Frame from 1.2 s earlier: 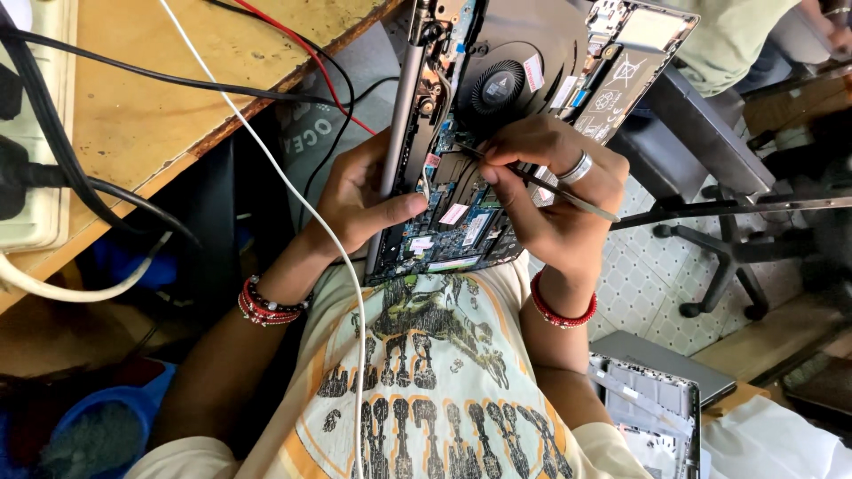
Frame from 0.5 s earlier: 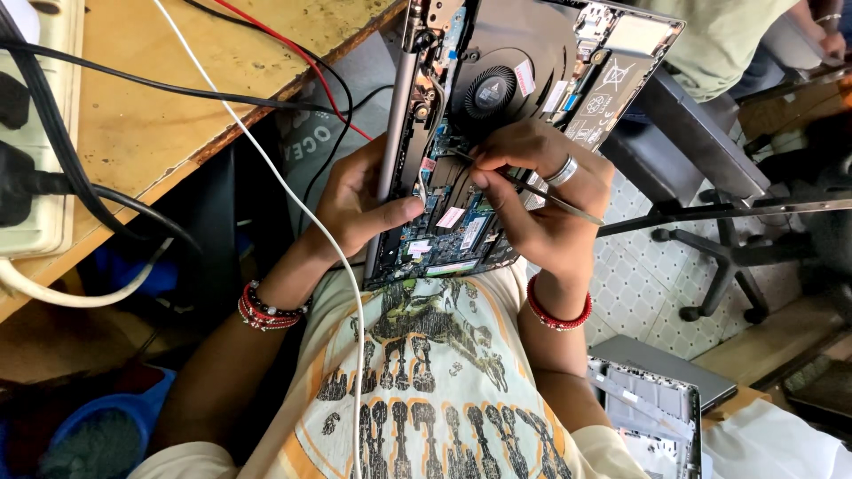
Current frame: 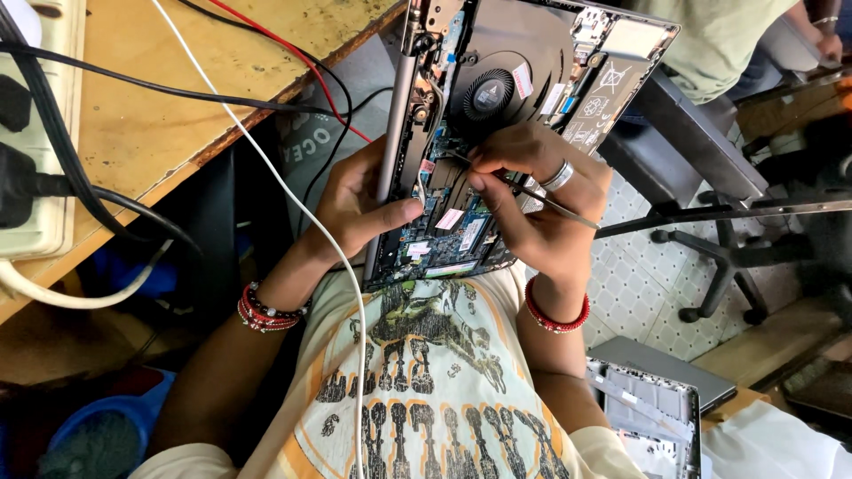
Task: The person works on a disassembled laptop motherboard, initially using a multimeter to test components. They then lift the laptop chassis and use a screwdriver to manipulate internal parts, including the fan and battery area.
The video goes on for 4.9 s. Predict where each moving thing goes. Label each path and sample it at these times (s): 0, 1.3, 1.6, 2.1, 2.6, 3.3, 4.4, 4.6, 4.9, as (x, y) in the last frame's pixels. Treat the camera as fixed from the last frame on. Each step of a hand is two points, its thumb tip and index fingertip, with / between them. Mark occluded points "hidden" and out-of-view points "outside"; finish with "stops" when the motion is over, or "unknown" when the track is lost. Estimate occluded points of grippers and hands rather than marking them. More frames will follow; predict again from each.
silver laptop with exposed motherboard: (490, 145) (518, 189) (514, 172) (516, 158) (501, 143) (495, 141) (506, 148) (508, 153) (535, 147)
thin metal tweezers: (523, 189) (623, 209) (749, 225) (704, 167) (671, 126) (653, 116) hidden hidden hidden
left hand: (421, 206)/(425, 165) (435, 238)/(441, 211) (431, 227)/(435, 174) (421, 214)/(423, 155) (423, 193)/(415, 132) (419, 186)/(410, 123) (415, 182)/(420, 146) (420, 193)/(426, 147) (423, 201)/(436, 136)
right hand: (473, 168)/(478, 175) (589, 196)/(603, 182) (791, 174)/(796, 142) (727, 76)/(694, 21) (665, 63)/(640, 106) (641, 62)/(620, 58) (679, 68)/(658, 56) (683, 70)/(652, 91) (710, 87)/(688, 73)

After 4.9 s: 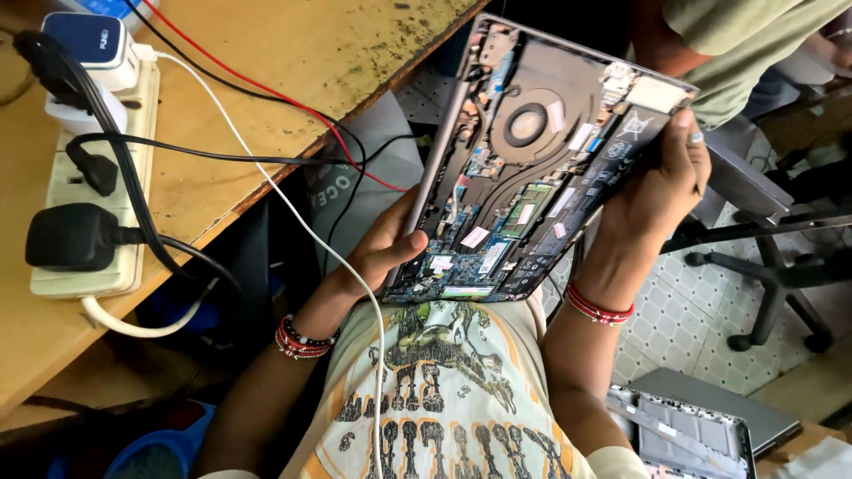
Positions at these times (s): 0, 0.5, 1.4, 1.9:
silver laptop with exposed motherboard: (526, 180) (597, 143) (480, 137) (508, 179)
left hand: (425, 233)/(438, 176) (468, 295)/(419, 288) (345, 210)/(341, 199) (369, 225)/(378, 192)
right hand: (684, 115)/(662, 104) (750, 148)/(747, 117) (692, 110)/(666, 95) (696, 105)/(667, 109)

